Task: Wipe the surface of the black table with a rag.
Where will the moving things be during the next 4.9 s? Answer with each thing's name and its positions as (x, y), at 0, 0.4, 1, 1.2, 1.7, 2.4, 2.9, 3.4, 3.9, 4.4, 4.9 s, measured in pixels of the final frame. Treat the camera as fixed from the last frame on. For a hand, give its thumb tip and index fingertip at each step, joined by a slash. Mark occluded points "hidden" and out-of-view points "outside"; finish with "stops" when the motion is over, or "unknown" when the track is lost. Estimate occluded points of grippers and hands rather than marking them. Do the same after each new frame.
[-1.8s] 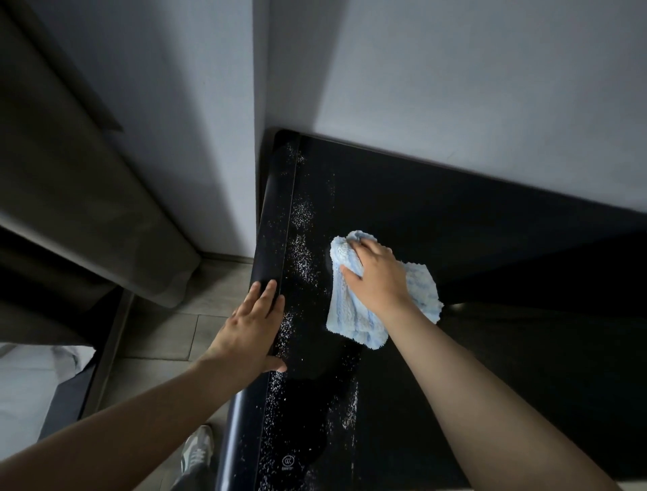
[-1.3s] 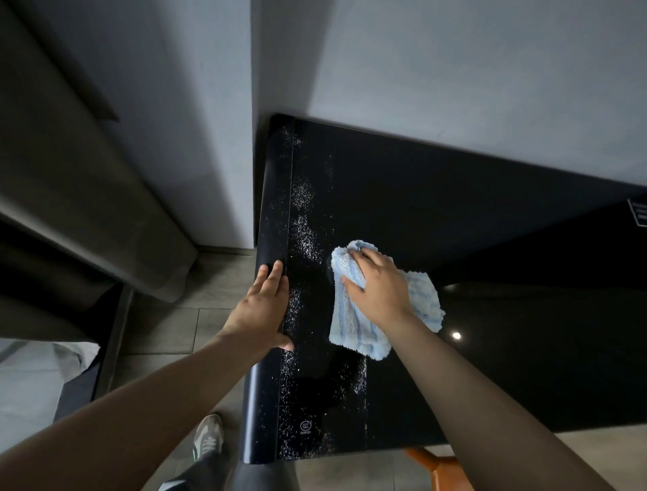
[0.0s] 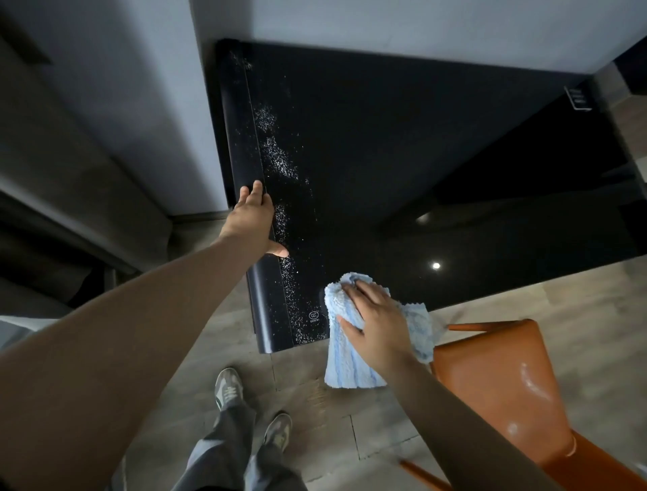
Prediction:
light blue striped rag: (368, 332) (373, 375) (370, 270) (355, 218) (321, 103) (289, 85) (300, 108) (308, 137) (317, 174) (322, 203) (329, 250)
left hand: (288, 253)/(264, 189) (288, 255)/(263, 190) (287, 252)/(264, 187) (287, 252)/(264, 188) (267, 173)/(245, 124) (264, 175)/(243, 123) (264, 174)/(243, 123) (263, 178)/(240, 125) (262, 180)/(245, 123) (269, 250)/(253, 179) (265, 257)/(253, 183)
right hand: (340, 318)/(348, 289) (349, 349)/(350, 318) (361, 240)/(366, 212) (345, 187)/(348, 163) (304, 72)/(305, 52) (259, 55)/(265, 37) (265, 83)/(268, 64) (273, 116)/(277, 93) (284, 157)/(284, 132) (288, 183)/(292, 160) (297, 234)/(302, 206)

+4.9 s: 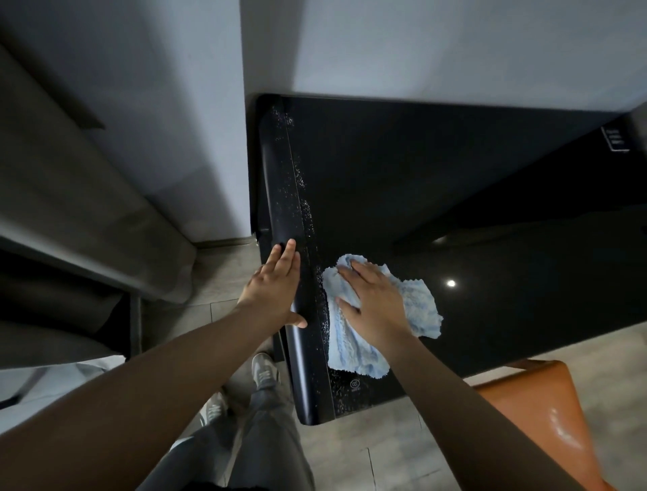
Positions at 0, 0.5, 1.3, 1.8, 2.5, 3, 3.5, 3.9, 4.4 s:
light blue striped rag: (371, 316) (378, 370) (392, 469) (367, 338) (314, 140) (310, 138) (315, 160) (320, 187) (327, 232)
left hand: (307, 323)/(296, 246) (305, 325)/(296, 248) (304, 323)/(294, 250) (246, 315)/(237, 275) (211, 232)/(198, 208) (209, 228)/(197, 211) (206, 234)/(194, 215) (203, 245)/(191, 223) (203, 264)/(192, 238)
right hand: (338, 297)/(342, 267) (347, 351)/(351, 316) (370, 436)/(373, 398) (354, 305)/(360, 272) (299, 107)/(303, 88) (284, 107)/(288, 94) (285, 134)/(287, 114) (289, 161)/(291, 140) (294, 209)/(295, 187)

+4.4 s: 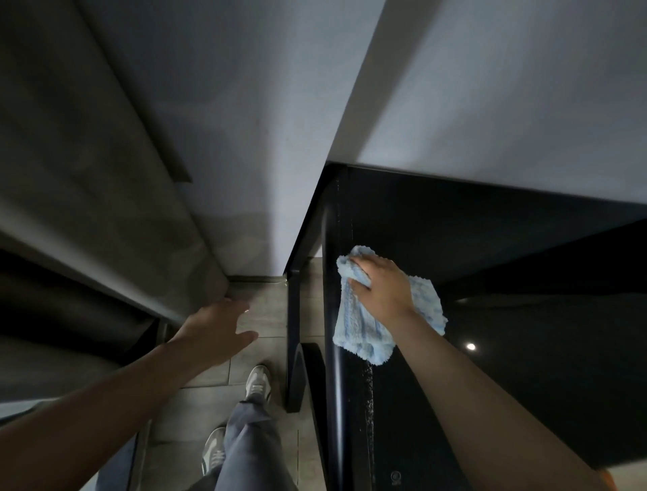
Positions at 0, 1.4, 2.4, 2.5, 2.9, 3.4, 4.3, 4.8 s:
light blue striped rag: (379, 306) outside outside (412, 452) (372, 254) (350, 203) (355, 222) (357, 263)
left hand: (261, 325)/(251, 295) (256, 432)/(253, 385) (297, 419)/(293, 375) (293, 394)/(287, 353) (262, 306)/(250, 280) (255, 271)/(242, 251) (259, 278)/(247, 258) (259, 294)/(246, 273)
right hand: (350, 278)/(352, 256) (362, 480)/(363, 441) (413, 469)/(413, 428) (408, 407)/(408, 374) (359, 222)/(362, 203) (335, 173)/(343, 167) (328, 203)/(334, 180) (327, 245)/(335, 221)

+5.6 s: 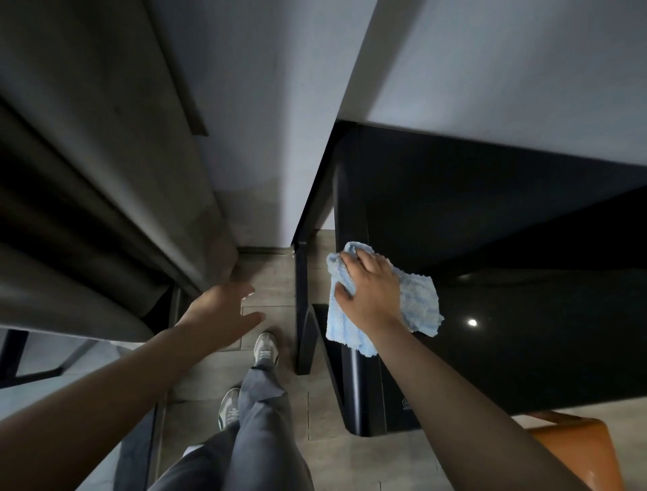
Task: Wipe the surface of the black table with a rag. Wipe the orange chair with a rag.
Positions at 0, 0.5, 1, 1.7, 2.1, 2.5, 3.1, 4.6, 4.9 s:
light blue striped rag: (374, 300) (376, 380) (380, 440) outside outside outside outside outside outside
left hand: (265, 309)/(253, 283) (268, 358)/(259, 327) (286, 414)/(270, 380) outside/(327, 474) outside outside outside outside outside
right hand: (338, 285)/(347, 256) (337, 367)/(343, 328) (342, 432)/(345, 388) outside outside outside outside outside outside

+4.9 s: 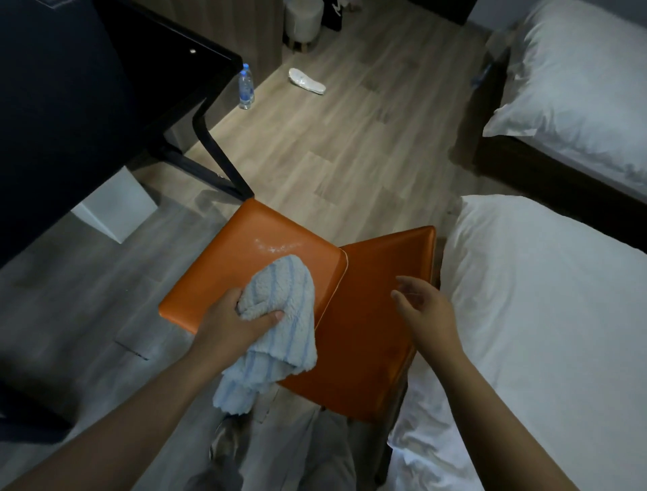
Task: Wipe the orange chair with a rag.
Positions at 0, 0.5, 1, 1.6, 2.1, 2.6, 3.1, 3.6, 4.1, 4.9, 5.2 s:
light blue striped rag: (275, 329) (371, 293) (407, 249) (408, 251) (374, 260) (349, 272) (359, 269) (405, 281) (401, 286) (347, 307) (338, 303)
left hand: (286, 312)/(265, 300) (375, 276)/(349, 272) (415, 228)/(401, 227) (421, 245)/(402, 230) (384, 250)/(368, 240) (355, 263)/(348, 262) (367, 260)/(356, 248) (413, 275)/(398, 257) (415, 279)/(393, 259) (357, 296)/(340, 282) (343, 294)/(331, 279)
right hand: (393, 288)/(397, 274) (438, 247)/(438, 237) (440, 252)/(440, 239) (443, 255)/(440, 241) (435, 254)/(441, 240) (433, 256)/(439, 242) (432, 253)/(439, 238) (445, 281)/(442, 271) (440, 295)/(435, 288) (429, 291)/(431, 280) (431, 293)/(432, 281)

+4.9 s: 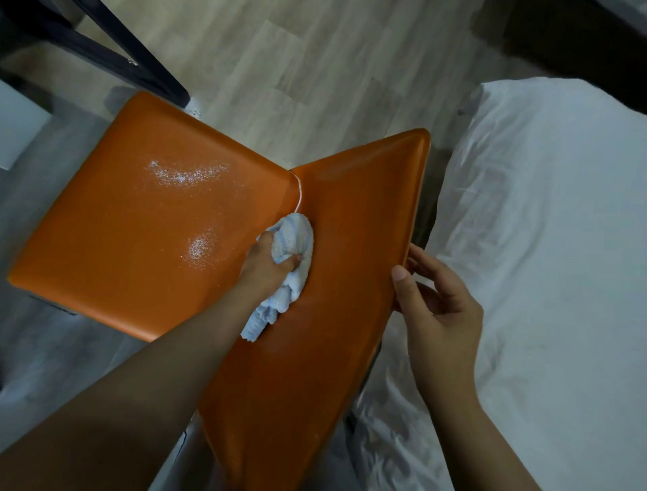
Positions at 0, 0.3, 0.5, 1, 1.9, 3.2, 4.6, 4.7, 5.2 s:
light blue striped rag: (285, 268) (278, 258) (274, 256) (288, 270) (333, 319) (256, 283) (302, 362) (292, 354) (256, 314)
left hand: (299, 252)/(276, 229) (285, 245)/(269, 222) (281, 243)/(266, 221) (303, 257)/(283, 226) (360, 313)/(332, 261) (262, 278)/(248, 256) (327, 372)/(301, 303) (316, 357)/(290, 296) (269, 311)/(251, 278)
right hand: (401, 269)/(409, 243) (403, 273)/(411, 245) (403, 272)/(411, 245) (406, 269)/(403, 246) (408, 328)/(398, 308) (387, 328)/(397, 300) (378, 369)/(379, 341) (374, 370)/(379, 342) (365, 372)/(380, 340)

